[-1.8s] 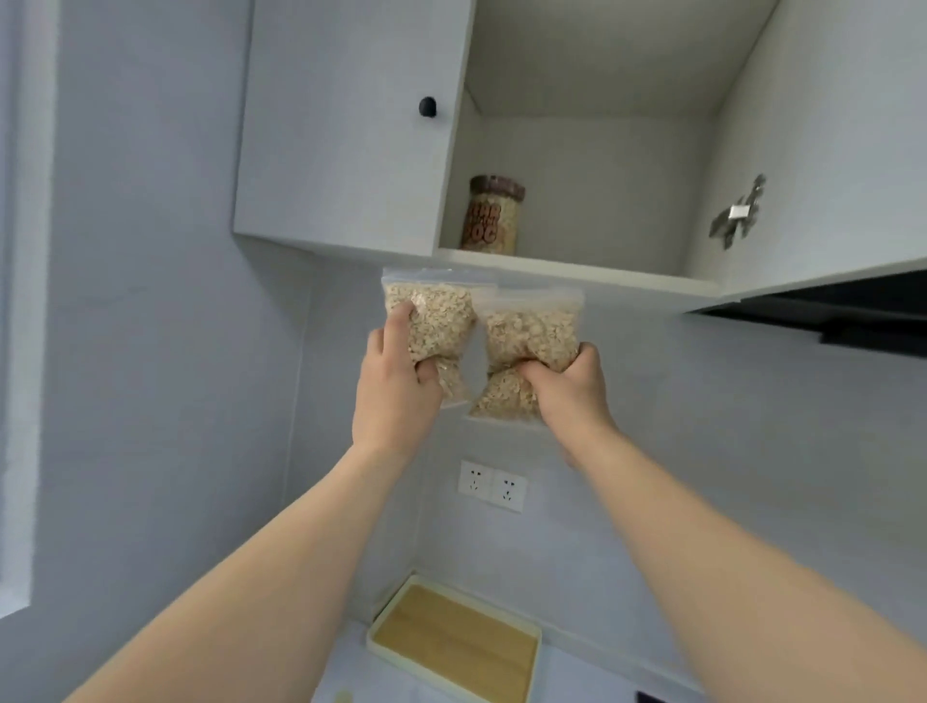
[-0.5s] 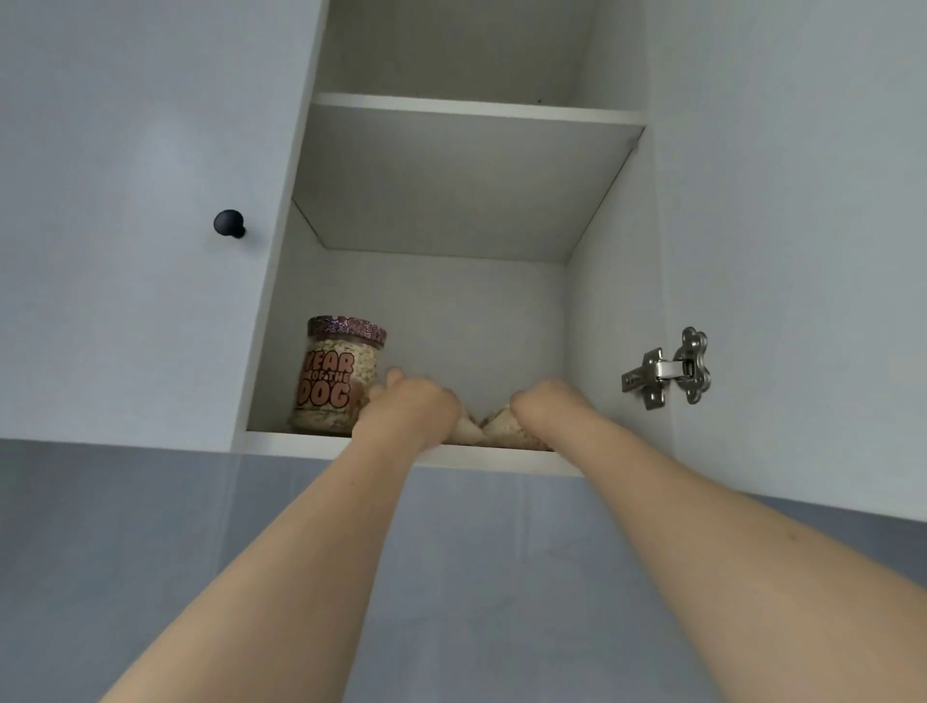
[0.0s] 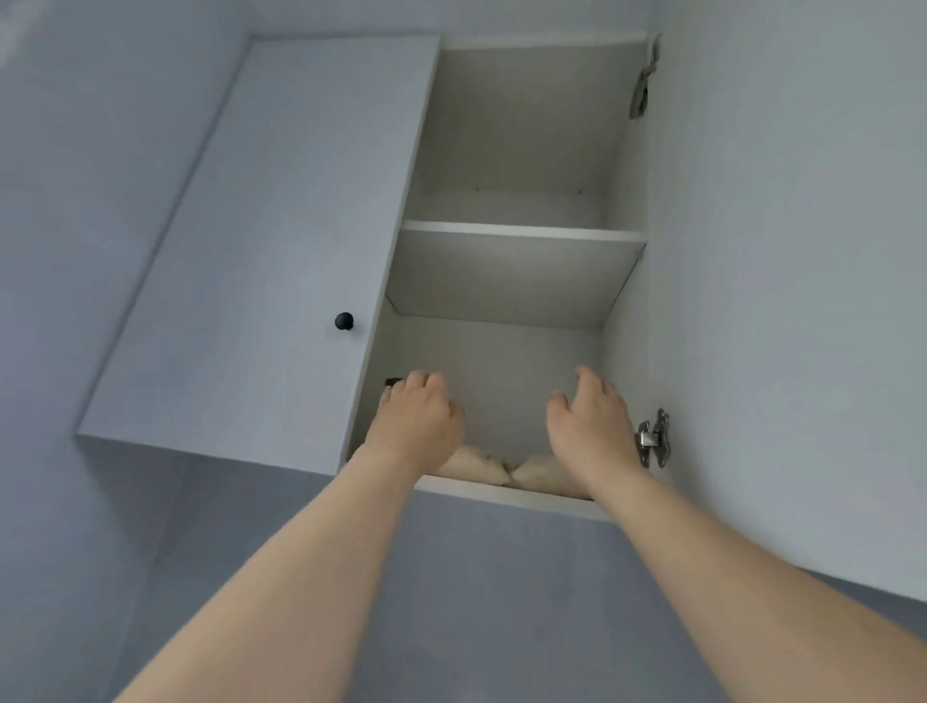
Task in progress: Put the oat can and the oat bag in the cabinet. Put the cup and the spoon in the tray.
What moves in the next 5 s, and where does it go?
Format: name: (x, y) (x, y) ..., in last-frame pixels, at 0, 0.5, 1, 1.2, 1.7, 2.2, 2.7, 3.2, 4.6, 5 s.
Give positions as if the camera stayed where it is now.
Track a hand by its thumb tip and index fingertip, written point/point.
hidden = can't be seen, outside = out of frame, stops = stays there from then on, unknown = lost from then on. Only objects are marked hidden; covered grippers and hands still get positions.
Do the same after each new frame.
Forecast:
white cabinet door with black knob: (797, 275) (797, 275) (765, 136) (749, 115) (612, 164) (529, 220) (529, 251) (539, 287) hidden hidden
left hand: (446, 394)/(435, 405) (493, 90)/(469, 64) outside outside (654, 33)/outside (412, 235)/(418, 153) (389, 353)/(365, 292) (398, 393)/(373, 348) outside outside
right hand: (560, 393)/(581, 369) (703, 149)/(715, 105) outside outside/(922, 302) (656, 238)/(665, 243) (538, 343)/(569, 304) (509, 400)/(532, 347) (501, 414)/(524, 365) outside outside

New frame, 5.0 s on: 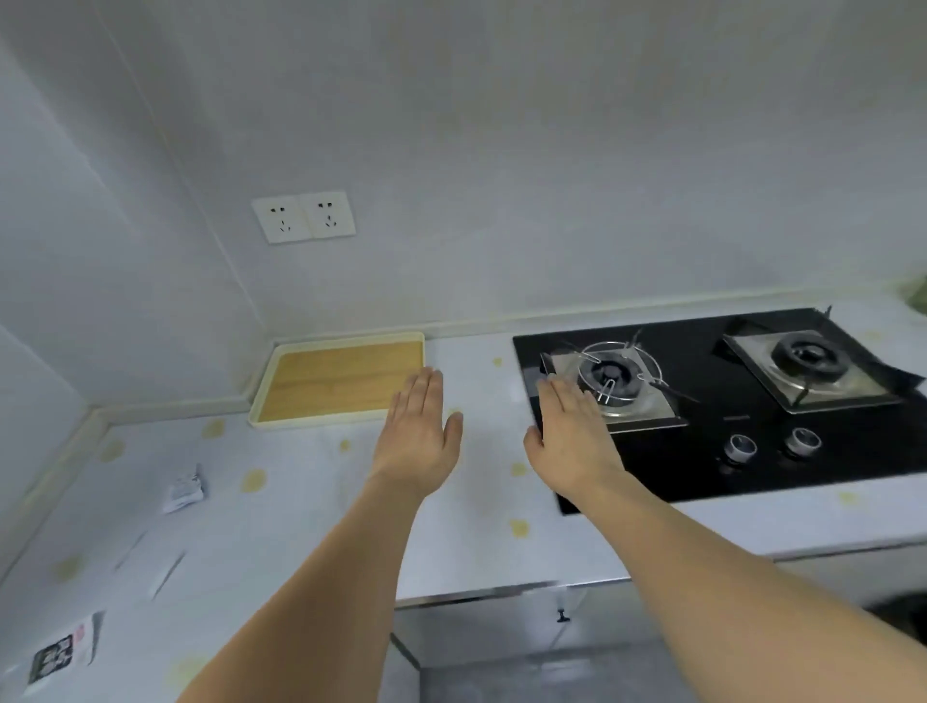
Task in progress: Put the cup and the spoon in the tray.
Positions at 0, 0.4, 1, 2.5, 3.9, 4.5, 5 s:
green ribbed mug: hidden outside outside outside (699, 379) (408, 386) (295, 343)
purple-grey textured tumbler: hidden outside outside outside (744, 366) (485, 365) (394, 354)
left hand: (453, 408)/(433, 368) (656, 435)/(635, 394) outside outside (742, 380)/(674, 344) (432, 376)/(369, 356) (310, 344)/(267, 321)
right hand: (530, 420)/(542, 372) (745, 486)/(754, 441) outside outside (788, 383)/(763, 321) (493, 373)/(490, 326) (374, 359)/(390, 323)

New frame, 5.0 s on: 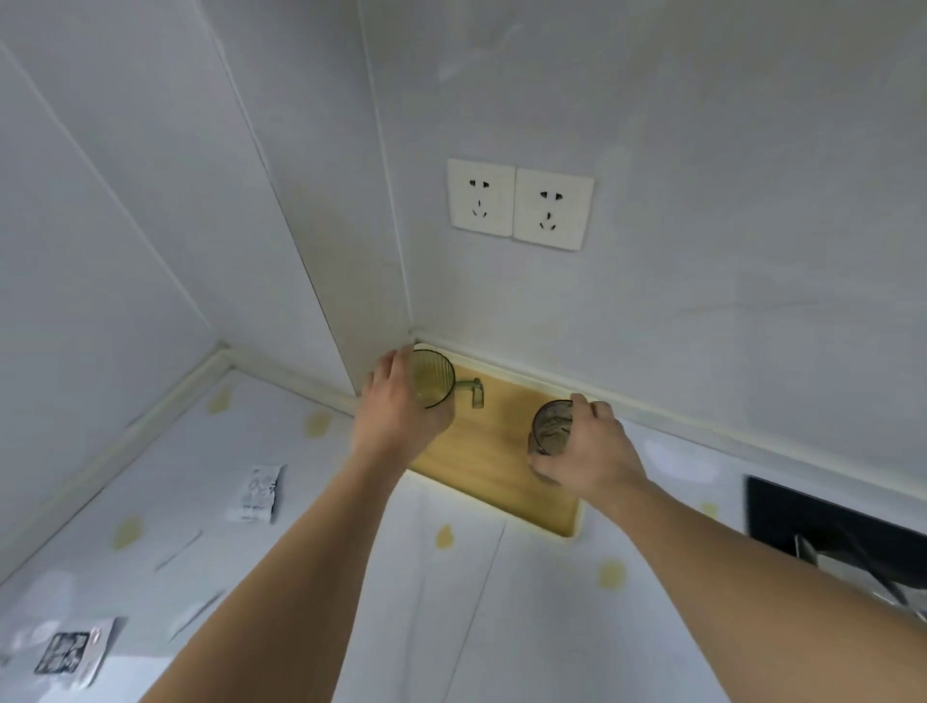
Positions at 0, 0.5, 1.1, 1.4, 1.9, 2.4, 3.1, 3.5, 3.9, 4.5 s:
purple-grey textured tumbler: (555, 436) (516, 400) (524, 408) stops
left hand: (448, 398)/(406, 341) (443, 380)/(412, 329) (620, 444)/(612, 381) outside outside unknown
right hand: (527, 455)/(569, 399) (489, 414)/(534, 362) (696, 497)/(749, 440) outside unknown

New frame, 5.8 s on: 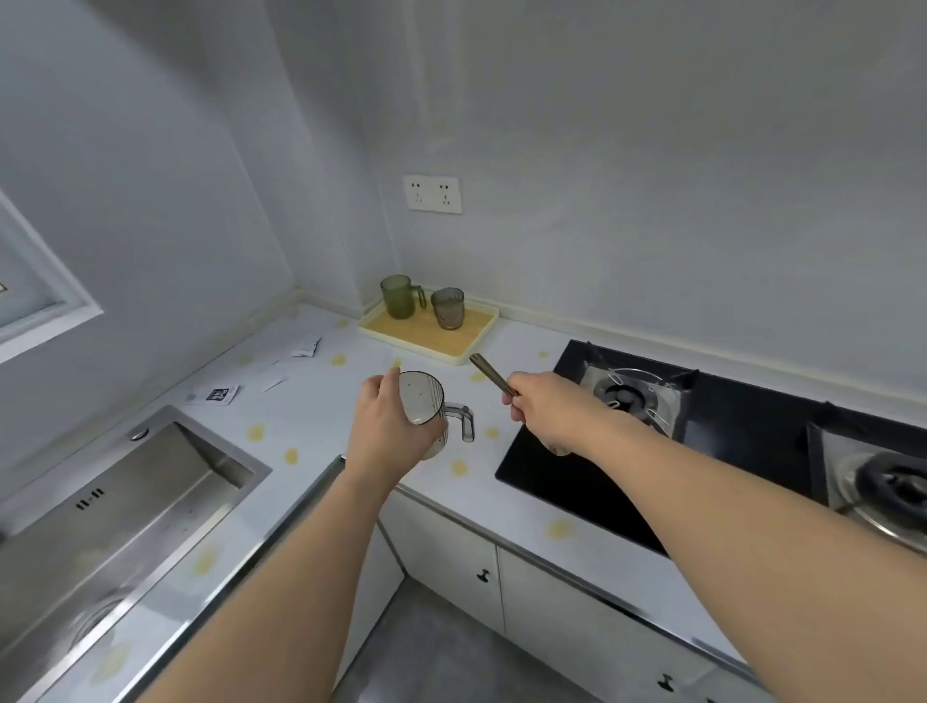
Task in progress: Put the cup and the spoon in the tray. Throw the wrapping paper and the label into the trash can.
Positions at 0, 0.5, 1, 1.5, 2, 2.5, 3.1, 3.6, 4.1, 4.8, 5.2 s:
smoky grey ribbed mug: (420, 407) (350, 321) (383, 298) (396, 306) stops
metal spoon: (508, 390) (448, 294) (432, 291) (430, 328) (427, 347) (434, 344) (446, 340) stops
left hand: (444, 413)/(395, 362) (365, 323)/(333, 289) (393, 297)/(373, 274) (401, 307)/(384, 285) (402, 312)/(384, 289) (402, 311)/(384, 288) (399, 313)/(391, 297) (383, 320)/(379, 302) (351, 339)/(342, 322) (242, 389)/(241, 373) (172, 398)/(178, 382)
right hand: (525, 394)/(509, 406) (451, 289)/(443, 293) (426, 280)/(424, 286) (425, 315)/(427, 319) (431, 333)/(425, 334) (437, 335)/(431, 330) (423, 326)/(431, 311) (415, 327)/(423, 311) (391, 342)/(398, 325) (306, 376)/(308, 362) (247, 389)/(250, 377)

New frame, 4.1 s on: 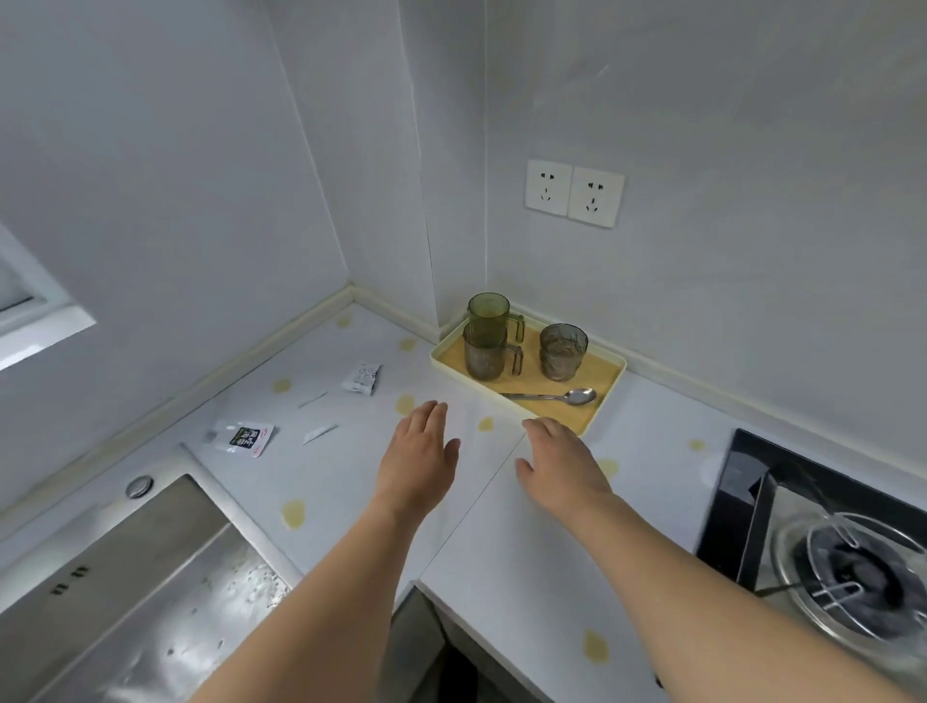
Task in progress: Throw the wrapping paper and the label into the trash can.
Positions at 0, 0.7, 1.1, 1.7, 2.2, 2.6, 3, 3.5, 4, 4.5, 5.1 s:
thin clear wrapper strip: (313, 399) (313, 399) (313, 399) (313, 399) (313, 399) (313, 399) (307, 393) (276, 396) (261, 411) (217, 415) hidden
narrow white wrapper strip: (319, 432) (319, 432) (319, 432) (319, 432) (319, 432) (319, 432) (319, 432) (319, 432) (310, 440) (310, 423) (277, 412)
left hand: (453, 431)/(437, 396) (286, 512)/(284, 474) (176, 510)/(188, 474) (213, 450)/(223, 433) (270, 400)/(276, 388) (302, 398)/(301, 398) (294, 401)/(297, 403) (276, 388)/(273, 408) (259, 405)/(254, 424) (214, 429)/(216, 432) (218, 431)/(221, 433)
right hand: (518, 450)/(523, 415) (387, 505)/(387, 467) (293, 510)/(297, 477) (316, 443)/(317, 429) (344, 426)/(344, 416) (340, 423)/(341, 417) (335, 422)/(338, 415) (350, 370)/(371, 368) (312, 432)/(313, 423) (318, 421)/(314, 419) (287, 412)/(287, 414)

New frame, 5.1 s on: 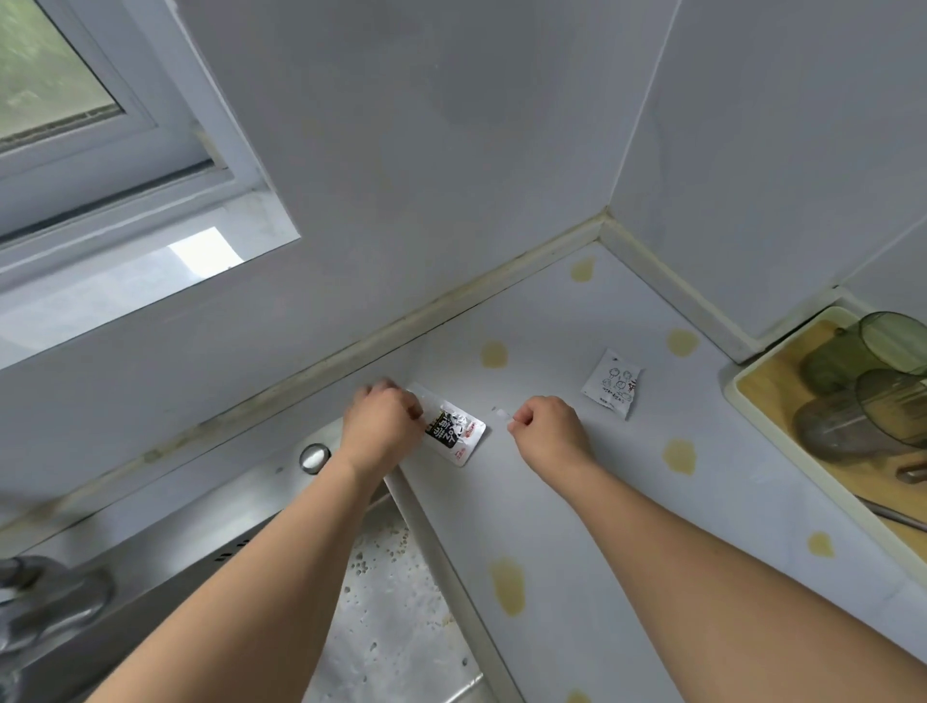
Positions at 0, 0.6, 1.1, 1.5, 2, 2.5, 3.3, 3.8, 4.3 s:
wrapper with black print and barcode: (442, 426) (450, 429) (486, 419) (511, 434) (530, 455) (671, 691) hidden hidden hidden
small white printed sachet: (614, 383) (614, 383) (615, 380) (607, 378) (632, 415) outside hidden hidden hidden
narrow white wrapper strip: (503, 415) (553, 408) (612, 382) hidden hidden hidden hidden hidden hidden
left hand: (419, 413)/(420, 414) (443, 415)/(450, 396) (481, 397)/(476, 395) (505, 407)/(509, 407) (525, 439)/(524, 439) (674, 664)/(664, 678) unknown
right hand: (516, 418)/(518, 425) (563, 416)/(557, 423) (623, 394)/(647, 402) (617, 383)/(626, 381) (653, 435)/(647, 426) outside unknown

